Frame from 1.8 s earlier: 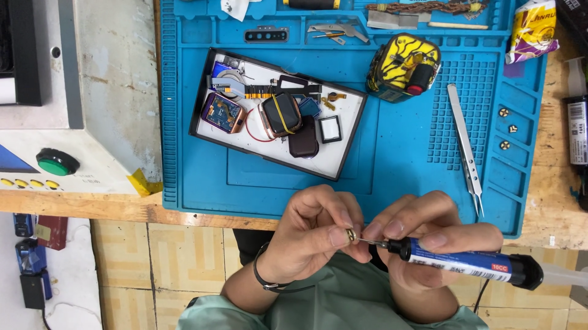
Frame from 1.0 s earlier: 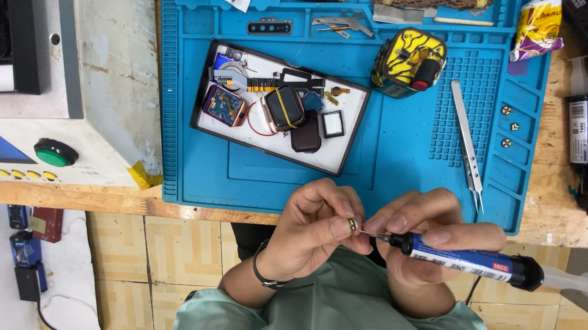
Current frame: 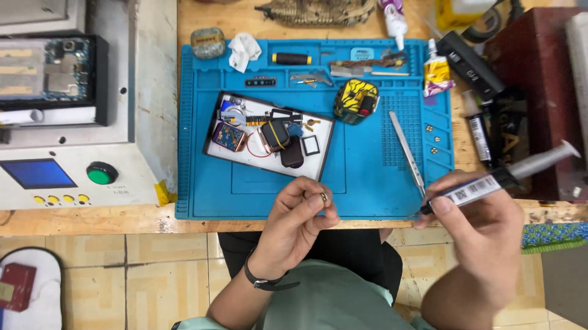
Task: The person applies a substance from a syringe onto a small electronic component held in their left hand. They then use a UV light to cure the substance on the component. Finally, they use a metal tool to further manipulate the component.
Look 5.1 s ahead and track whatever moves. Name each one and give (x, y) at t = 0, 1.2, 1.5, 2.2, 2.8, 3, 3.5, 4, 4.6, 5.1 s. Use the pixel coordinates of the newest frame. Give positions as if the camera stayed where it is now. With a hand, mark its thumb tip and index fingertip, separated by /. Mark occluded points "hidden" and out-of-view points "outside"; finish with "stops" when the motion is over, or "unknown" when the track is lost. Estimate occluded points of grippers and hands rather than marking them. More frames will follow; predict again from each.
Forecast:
small gold component: (323, 197) (316, 94) (325, 107) (344, 122) (346, 124) (346, 122) (347, 126) stops
RELIFE curing oil syringe: (473, 190) (427, 109) (412, 83) stops
yellow and black patterned UV lamp: (356, 101) (356, 101) (375, 78) (385, 109) (384, 111) (384, 108) (385, 112) stops
left hand: (319, 201)/(323, 193) (304, 98)/(312, 82) (316, 110)/(322, 98) (334, 135)/(340, 123) (337, 136)/(343, 125) (339, 138)/(344, 125) (338, 139)/(344, 126) (337, 140)/(345, 127) (340, 141)/(345, 129) (340, 146)/(342, 131)
right hand: (436, 200)/(435, 192) (340, 152)/(339, 93) (411, 75)/(389, 34) (468, 111)/(433, 79) (462, 115)/(427, 79) (458, 109)/(422, 72) (464, 112)/(428, 73) (456, 113)/(420, 76) (462, 110)/(425, 73) (461, 125)/(424, 84)

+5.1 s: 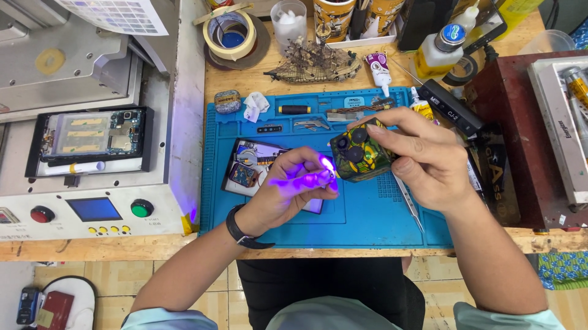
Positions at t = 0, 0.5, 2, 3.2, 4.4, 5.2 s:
small gold component: (328, 165) (331, 183) (326, 180) (328, 192) (334, 194) (330, 185)
yellow and black patterned UV lamp: (360, 150) (368, 169) (370, 168) (370, 184) (372, 187) (371, 174)
left hand: (321, 179)/(322, 167) (320, 197)/(325, 185) (314, 190)/(319, 175) (316, 201)/(322, 189) (326, 202)/(332, 183) (323, 191)/(329, 177)
right hand: (399, 162)/(373, 132) (414, 188)/(384, 162) (422, 194)/(395, 168) (425, 211)/(393, 191) (418, 204)/(398, 195) (421, 202)/(396, 181)

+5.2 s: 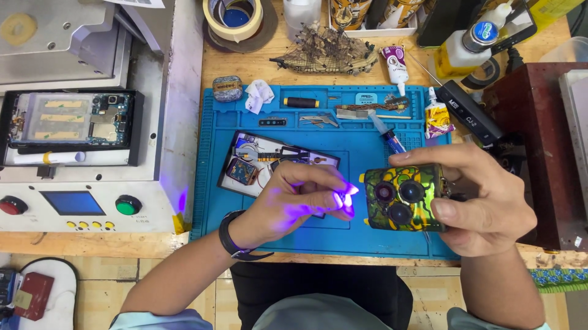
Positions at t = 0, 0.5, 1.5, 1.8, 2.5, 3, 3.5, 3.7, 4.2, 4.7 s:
small gold component: (347, 199) (349, 197) (333, 196) (332, 190) (337, 187) (322, 249) (326, 301) (334, 307) (332, 319) (331, 321)
RELIFE curing oil syringe: (394, 143) (394, 143) hidden hidden (404, 153) (472, 288) (443, 316) (444, 320) outside outside
yellow and black patterned UV lamp: (403, 197) (405, 193) (370, 152) (362, 161) (364, 156) stops
left hand: (338, 205)/(347, 189) (338, 202)/(346, 185) (328, 201)/(345, 188) (329, 191)/(342, 180) (332, 189)/(351, 181) (319, 251)/(327, 243) (322, 301)/(332, 290) (331, 310)/(341, 296) (328, 320)/(338, 307) (326, 324)/(337, 309)
right hand: (458, 233)/(434, 209) (460, 235)/(434, 203) (360, 167)/(345, 138) (350, 180)/(347, 150) (399, 165)/(411, 138) (460, 283)/(469, 263) (426, 326)/(486, 309) outside outside outside

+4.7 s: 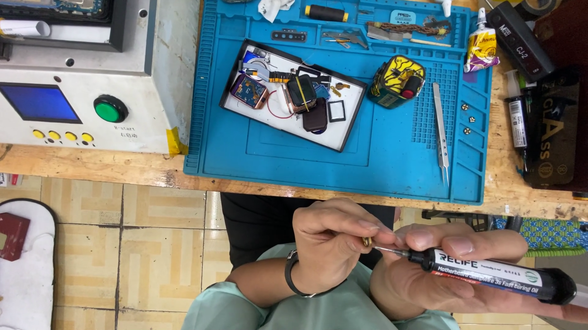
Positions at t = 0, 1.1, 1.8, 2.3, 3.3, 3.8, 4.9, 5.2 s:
RELIFE curing oil syringe: (487, 273) (483, 274) (484, 275) (484, 271) (482, 268) (484, 270) (491, 289) (486, 286)
right hand: (467, 280)/(561, 308) (460, 279)/(466, 247) (468, 276)/(475, 246) (461, 267)/(540, 276) (499, 297)/(467, 248) (512, 302)/(469, 247) (491, 310)/(472, 258) (482, 301)/(468, 255)

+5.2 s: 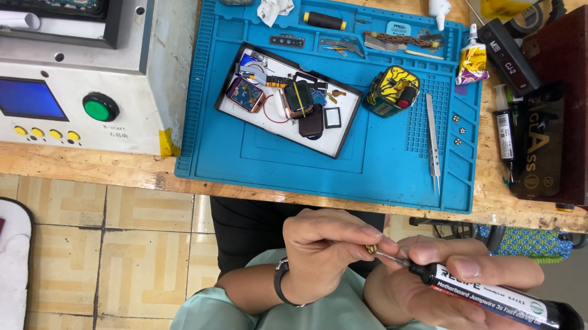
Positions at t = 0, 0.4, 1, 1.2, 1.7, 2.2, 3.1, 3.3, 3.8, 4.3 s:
RELIFE curing oil syringe: (490, 297) (486, 292) (485, 291) (487, 290) (489, 290) (489, 290) (487, 289) (487, 287) stops
right hand: (487, 312)/(470, 265) (482, 309)/(468, 262) (490, 312)/(467, 263) (508, 324)/(471, 263) (510, 320)/(467, 260) (506, 321)/(468, 261) (509, 317)/(464, 259) (517, 317)/(463, 258) stops

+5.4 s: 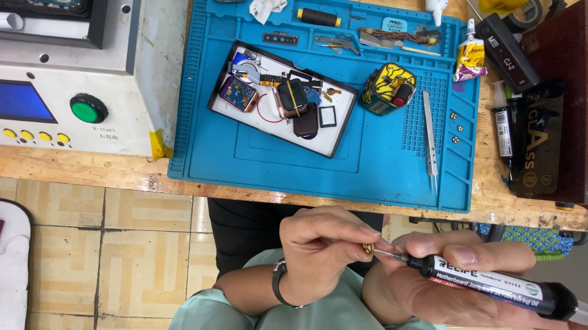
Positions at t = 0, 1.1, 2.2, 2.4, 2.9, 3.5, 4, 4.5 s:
left hand: (368, 252)/(371, 237) (371, 261)/(369, 243) (370, 260)/(368, 243) (373, 264)/(367, 244) (371, 262)/(369, 243) (372, 263)/(367, 244) (372, 262)/(369, 241) (367, 257)/(369, 240)
right hand: (552, 326)/(459, 256) (507, 313)/(462, 257) (499, 308)/(476, 262) (497, 306)/(466, 260) (499, 305)/(467, 259) (499, 303)/(466, 259) (493, 294)/(462, 251) (497, 296)/(462, 253)

